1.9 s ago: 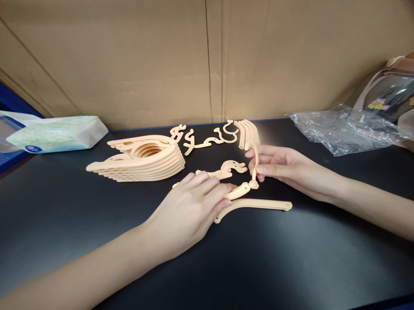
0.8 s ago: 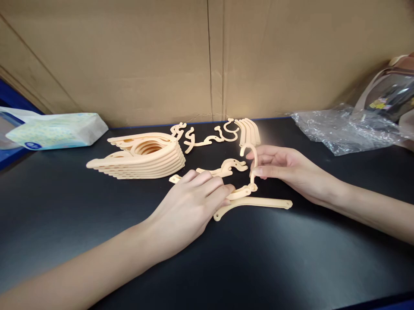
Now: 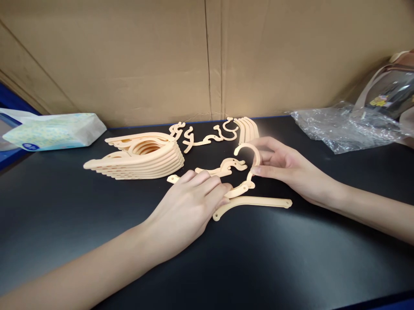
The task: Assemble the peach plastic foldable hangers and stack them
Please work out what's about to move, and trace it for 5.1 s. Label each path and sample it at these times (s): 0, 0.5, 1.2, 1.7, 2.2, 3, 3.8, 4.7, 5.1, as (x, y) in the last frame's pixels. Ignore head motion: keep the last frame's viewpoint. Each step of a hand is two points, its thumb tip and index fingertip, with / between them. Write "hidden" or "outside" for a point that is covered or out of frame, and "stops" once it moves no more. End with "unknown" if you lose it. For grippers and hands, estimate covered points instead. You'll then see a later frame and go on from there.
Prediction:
peach hanger hook: (257, 158) (257, 157) (255, 157) (255, 158) (257, 154) (229, 146) (223, 159) (229, 165) (233, 164)
peach hanger arm: (230, 195) (230, 193) (229, 193) (228, 192) (226, 187) (214, 193) (189, 222) (190, 227) (192, 225)
peach hanger arm: (252, 201) (252, 201) (252, 201) (252, 201) (252, 201) (245, 195) (246, 200) (244, 206) (246, 207)
left hand: (226, 196)/(230, 193) (226, 195)/(229, 191) (223, 194)/(227, 191) (219, 195)/(229, 189) (216, 193)/(229, 179) (223, 194)/(228, 175) (227, 183)/(235, 185) (231, 195)/(237, 196) (229, 195)/(240, 195)
right hand: (250, 169)/(247, 150) (249, 169)/(249, 153) (248, 170)/(248, 154) (246, 171)/(248, 155) (252, 164)/(252, 152) (253, 191)/(245, 197) (246, 205)/(246, 196) (244, 210)/(248, 200) (246, 214)/(251, 204)

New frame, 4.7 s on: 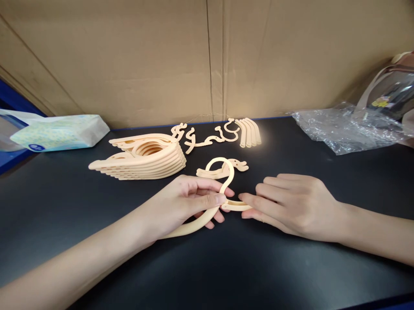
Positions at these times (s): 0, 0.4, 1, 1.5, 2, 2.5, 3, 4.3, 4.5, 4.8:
left hand: (232, 196)/(238, 197) (231, 197)/(241, 197) (231, 195)/(239, 194) (230, 194)/(239, 191) (230, 195)/(239, 185) (229, 193)/(238, 184) (229, 192)/(237, 184) (230, 197)/(238, 189) (230, 195)/(237, 194) (233, 196)/(237, 197)
right hand: (245, 211)/(249, 200) (246, 214)/(252, 205) (248, 210)/(249, 201) (254, 202)/(253, 194) (249, 207)/(247, 194) (249, 208)/(247, 195) (248, 208)/(247, 194) (247, 205)/(250, 194) (248, 208)/(243, 195) (248, 216)/(239, 199)

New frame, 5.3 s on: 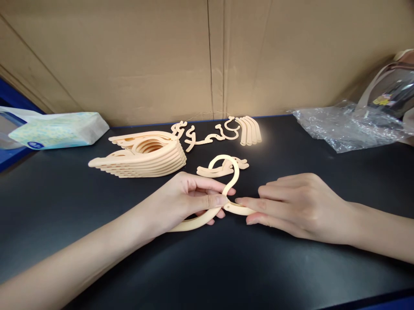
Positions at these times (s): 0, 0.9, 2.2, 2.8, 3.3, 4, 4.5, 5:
peach hanger hook: (235, 166) (241, 169) (256, 187) (250, 177) (256, 158) (257, 158) (254, 159) (254, 159)
peach hanger arm: (194, 223) (206, 219) (163, 203) (163, 200) (237, 213) (257, 202) (262, 190) (262, 189)
peach hanger arm: (247, 211) (249, 212) (261, 206) (256, 192) (259, 155) (260, 156) (251, 157) (251, 158)
peach hanger end piece: (217, 172) (217, 172) (217, 172) (217, 172) (217, 172) (220, 176) (221, 178) (221, 186)
peach hanger end piece: (227, 163) (227, 163) (227, 163) (227, 163) (227, 163) (227, 163) (220, 173) (216, 177)
left hand: (234, 199)/(239, 192) (232, 197)/(231, 223) (237, 228)/(234, 223) (238, 222)/(234, 214) (235, 217)/(235, 209) (236, 214)/(234, 173) (219, 198)/(218, 171) (208, 192)/(211, 189)
right hand: (251, 218)/(237, 201) (253, 219)/(238, 206) (250, 226)/(260, 191) (261, 198)/(251, 182) (260, 174)/(265, 177) (268, 161)/(257, 149) (265, 158)/(255, 156) (263, 158)/(252, 156)

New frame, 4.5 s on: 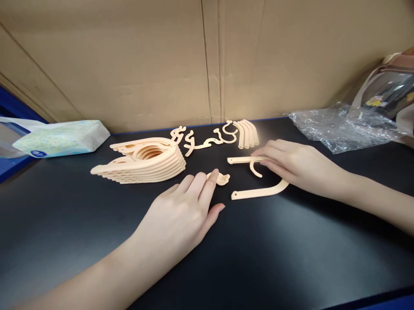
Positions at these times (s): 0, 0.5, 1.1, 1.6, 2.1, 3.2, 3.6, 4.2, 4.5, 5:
peach hanger hook: (253, 161) (252, 161) (249, 159) (257, 158) (256, 155) (255, 159) (252, 162) (250, 167) (249, 170) (249, 171)
peach hanger arm: (261, 192) (261, 191) (249, 192) (249, 194) (250, 187) (246, 198) (248, 200) (251, 203) stops
peach hanger arm: (250, 159) (249, 161) (255, 156) (263, 154) (263, 149) (262, 151) (259, 155) (257, 164) stops
peach hanger end piece: (221, 181) (220, 188) (219, 187) (217, 184) (214, 194) (222, 198) (222, 202) (228, 204) stops
peach hanger end piece: (219, 176) (215, 180) (213, 180) (216, 175) (220, 182) (212, 182) stops
left hand: (219, 201)/(217, 174) (208, 195)/(211, 192) (203, 195)/(210, 192) (198, 186)/(210, 183) (223, 197)/(211, 200) (220, 202)/(221, 209) (232, 208)/(213, 209) (228, 208)/(212, 208) stops
right hand: (263, 160)/(253, 159) (261, 160)/(251, 158) (255, 195)/(255, 195) (255, 196)/(254, 194) (255, 191)/(241, 181) (253, 197)/(236, 187) (251, 204)/(243, 197) (254, 205)/(243, 205) (254, 208)/(245, 208) (252, 209)/(239, 208)

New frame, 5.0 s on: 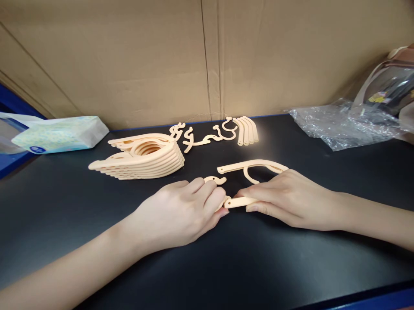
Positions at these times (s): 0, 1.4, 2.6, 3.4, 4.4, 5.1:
peach hanger hook: (247, 167) (246, 167) (238, 165) (250, 146) (242, 156) (247, 175)
peach hanger arm: (250, 201) (249, 207) (255, 213) (250, 191) (246, 211) (248, 203)
peach hanger arm: (254, 163) (252, 162) (242, 161) (248, 140) (245, 151) (253, 171)
peach hanger end piece: (223, 202) hidden (158, 202) (222, 162) (245, 195) (231, 185)
left hand: (224, 204)/(210, 205) (232, 218)/(213, 219) (218, 228)/(214, 230) (200, 188)/(221, 188) (225, 223)/(235, 214) (210, 187)/(212, 169)
right hand: (250, 205)/(237, 204) (251, 209)/(240, 206) (256, 170)/(245, 171) (261, 155)/(251, 150) (255, 163)/(243, 161) (263, 177)/(246, 174)

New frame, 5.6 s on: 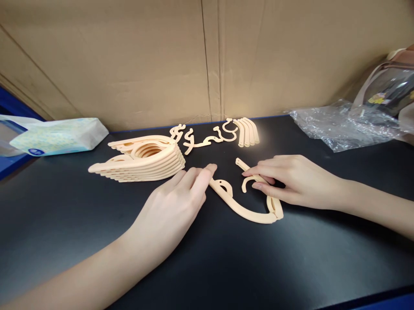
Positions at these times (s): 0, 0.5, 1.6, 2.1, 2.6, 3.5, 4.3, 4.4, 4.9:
peach hanger hook: (253, 177) hidden (231, 193) (223, 183) (223, 182) hidden hidden hidden hidden
peach hanger arm: (239, 209) (249, 220) (232, 212) (233, 213) (233, 212) (230, 209) (229, 201) (230, 200) (231, 196)
peach hanger arm: (257, 177) (250, 176) (217, 175) (216, 171) (214, 166) (209, 167) (204, 167) (204, 166) (201, 165)
peach hanger end piece: (224, 185) hidden (225, 176) (225, 173) (222, 169) (221, 167) (219, 166) (219, 165) (217, 160)
peach hanger end piece: (218, 192) (236, 208) (270, 180) (267, 202) (263, 174) (258, 171) (258, 180) (257, 179) (255, 183)
left hand: (197, 186)/(213, 170) (217, 199)/(240, 191) (214, 191)/(214, 195) (218, 192)/(221, 187) (207, 188)/(215, 180) (229, 212)/(227, 211) (225, 204)/(222, 211) (224, 203)/(221, 211) (223, 200)/(221, 207)
right hand: (255, 184)/(247, 182) (251, 201)/(243, 197) (253, 192)/(249, 184) (253, 210)/(257, 208) (256, 183)/(245, 177) (257, 176)/(256, 181) (256, 188)/(240, 179) (257, 186)/(238, 179) (256, 188)/(266, 198)

